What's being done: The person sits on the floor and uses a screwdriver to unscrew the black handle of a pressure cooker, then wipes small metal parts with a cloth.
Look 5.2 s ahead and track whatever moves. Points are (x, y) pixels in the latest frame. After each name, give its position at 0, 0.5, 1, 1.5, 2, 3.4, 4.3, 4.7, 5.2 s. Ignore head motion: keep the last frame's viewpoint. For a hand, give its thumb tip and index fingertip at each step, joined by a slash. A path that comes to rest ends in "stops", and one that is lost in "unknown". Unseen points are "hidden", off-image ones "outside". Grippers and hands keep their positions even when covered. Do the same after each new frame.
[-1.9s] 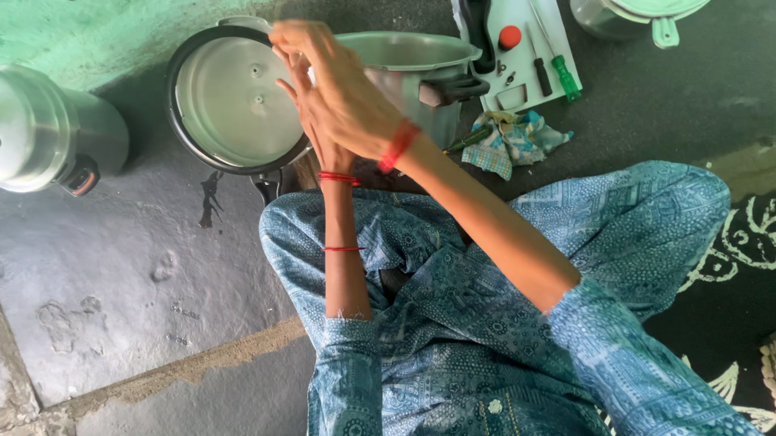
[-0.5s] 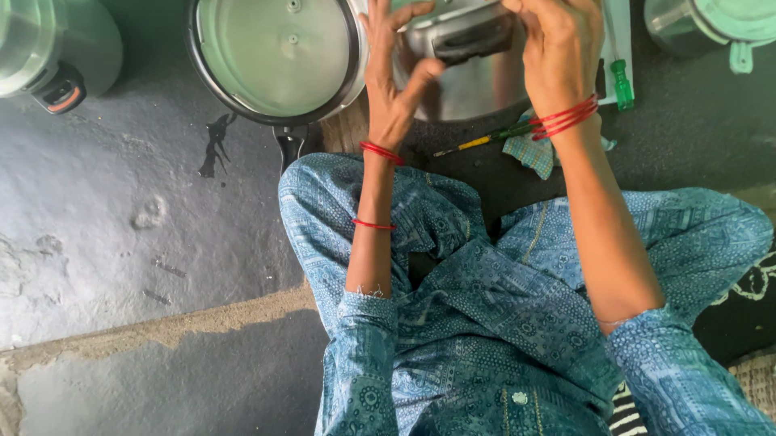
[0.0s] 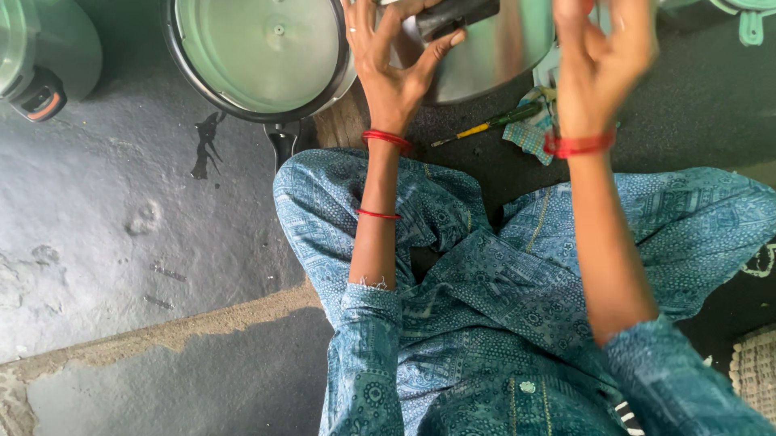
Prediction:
steel pressure cooker pot: (473, 42) (471, 38) (474, 11) (467, 4) (465, 2) outside outside stops
black cooker side handle: (458, 15) outside outside outside outside outside outside stops
dark green and yellow screwdriver: (487, 125) (491, 132) (545, 123) outside outside outside outside outside outside
left hand: (459, 37)/(422, 3) (442, 19)/(399, 3) (447, 5)/outside (442, 2)/outside (440, 3)/outside outside stops
right hand: (563, 15)/(574, 9) (506, 117)/(508, 115) (560, 103)/(612, 80) outside outside outside outside outside outside

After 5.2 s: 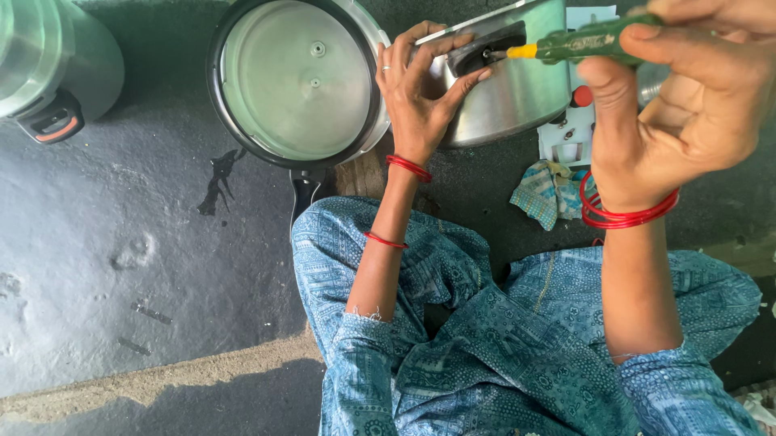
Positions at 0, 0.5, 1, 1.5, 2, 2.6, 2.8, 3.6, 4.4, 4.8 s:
right hand: (588, 61)/(650, 38) (593, 66)/(660, 42) (584, 58)/(643, 41) (576, 73)/(633, 45) (569, 84)/(631, 45) (563, 80)/(631, 51) (573, 82)/(637, 48) (602, 56)/(635, 30) (584, 61)/(609, 51) (581, 71)/(661, 29)

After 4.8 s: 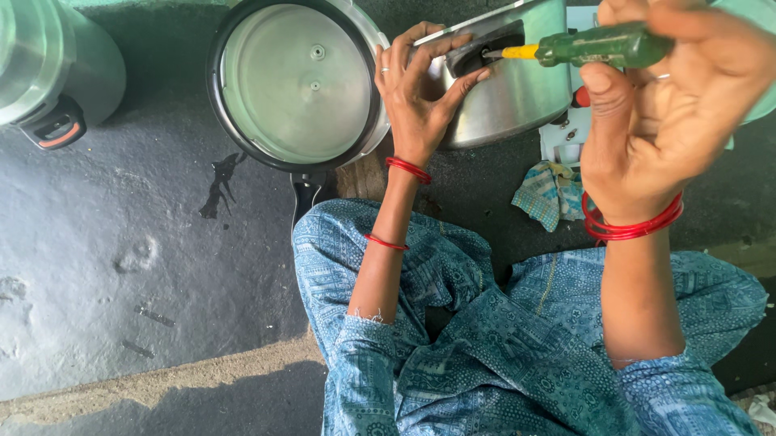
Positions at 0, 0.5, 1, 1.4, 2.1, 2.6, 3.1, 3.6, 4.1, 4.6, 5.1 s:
dark green and yellow screwdriver: (572, 48) (566, 41) (554, 57) (555, 49) (568, 44) (629, 71) (497, 188) (503, 197) stops
right hand: (582, 68)/(664, 24) (579, 79)/(632, 45) (555, 95)/(618, 55) (559, 84)/(618, 52) (605, 61)/(651, 15) (719, 84)/(741, 42) (523, 158)/(530, 142) (498, 69)/(506, 52) (489, 48)/(494, 47) (496, 52)/(491, 47) (495, 57)/(488, 52)

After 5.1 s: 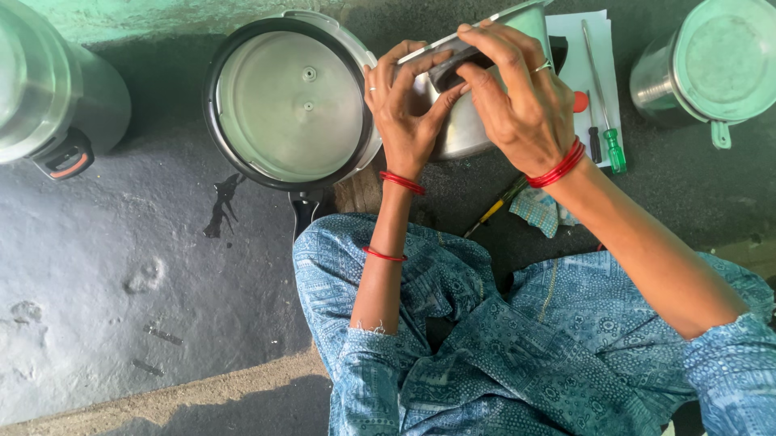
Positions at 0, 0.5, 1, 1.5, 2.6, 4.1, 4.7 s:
black cooker side handle: (463, 63) (462, 63) (462, 61) (463, 61) (463, 63) (463, 75) (481, 65)
left hand: (464, 88)/(441, 56) (465, 88)/(441, 55) (464, 89)/(441, 54) (463, 89)/(440, 54) (465, 90)/(440, 56) (470, 103)/(440, 60) (467, 105)/(436, 65)
right hand: (479, 71)/(470, 68) (470, 69)/(475, 63) (469, 68)/(475, 60) (465, 66)/(475, 58) (478, 72)/(471, 65) (486, 86)/(474, 83) (498, 87)/(494, 77)

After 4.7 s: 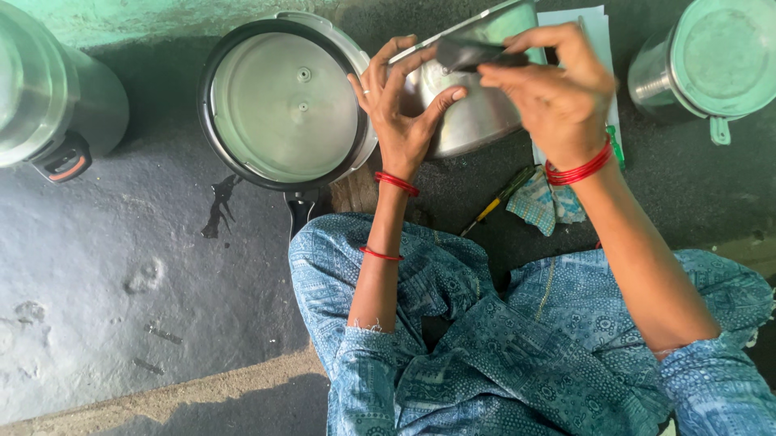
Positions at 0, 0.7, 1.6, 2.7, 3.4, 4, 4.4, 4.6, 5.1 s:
steel pressure cooker pot: (470, 85) (480, 90) (473, 92) (472, 94) (471, 93) (485, 116) (459, 106) (455, 106) (466, 117)
black cooker side handle: (475, 55) (637, 76) (588, 85) (591, 82) (564, 79) hidden hidden hidden hidden
left hand: (464, 95)/(432, 55) (459, 100)/(437, 66) (443, 107)/(421, 73) (447, 104)/(424, 71) (448, 97)/(395, 48) (459, 125)/(427, 87) (451, 154)/(437, 135) (443, 157)/(435, 145) (452, 170)/(457, 141)
right hand: (495, 77)/(490, 66) (623, 89)/(630, 78) (596, 85)/(595, 79) (604, 85)/(600, 78) (581, 114)/(571, 102) (588, 133)/(590, 124) (591, 153)/(595, 144) (581, 153)/(585, 147) (579, 144)/(583, 136)

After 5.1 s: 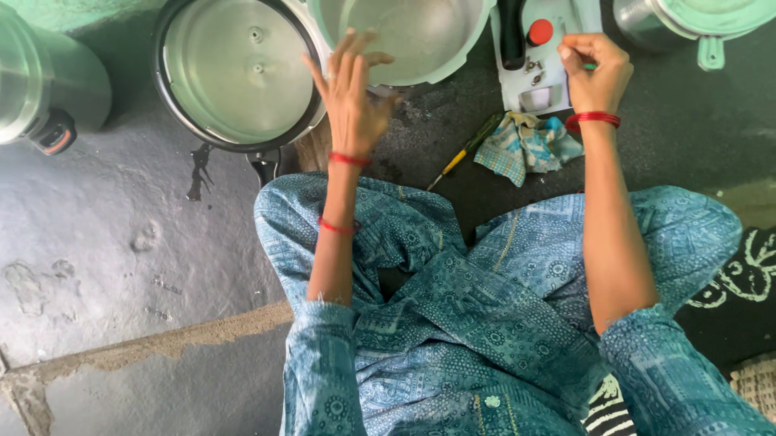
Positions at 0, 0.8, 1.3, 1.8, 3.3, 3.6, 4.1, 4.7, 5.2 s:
red-topped whistle cap: (540, 33) (487, 122) (486, 145) (471, 142) (471, 133) (512, 81) hidden hidden (558, 32)
small metal whistle weight: hidden (489, 115) (473, 131) (458, 146) (457, 138) (458, 141) (473, 122) (451, 105) (435, 108)
blue checked cloth: (525, 145) (525, 145) (525, 145) (525, 145) (525, 145) (525, 145) (525, 145) (525, 145) (555, 139)
left hand: (395, 99)/(385, 66) (466, 125)/(470, 126) (462, 136)/(460, 161) (446, 126)/(456, 162) (448, 127)/(452, 158) (446, 119)/(452, 154) (470, 126)/(476, 119) (448, 111)/(450, 89) (427, 112)/(430, 94)
right hand: (563, 49)/(566, 39) (512, 108)/(507, 122) (480, 152)/(482, 146) (482, 137)/(483, 118) (464, 147)/(463, 119) (508, 98)/(505, 72) (559, 52)/(563, 42) (541, 75)/(542, 68) (495, 159)/(499, 125)

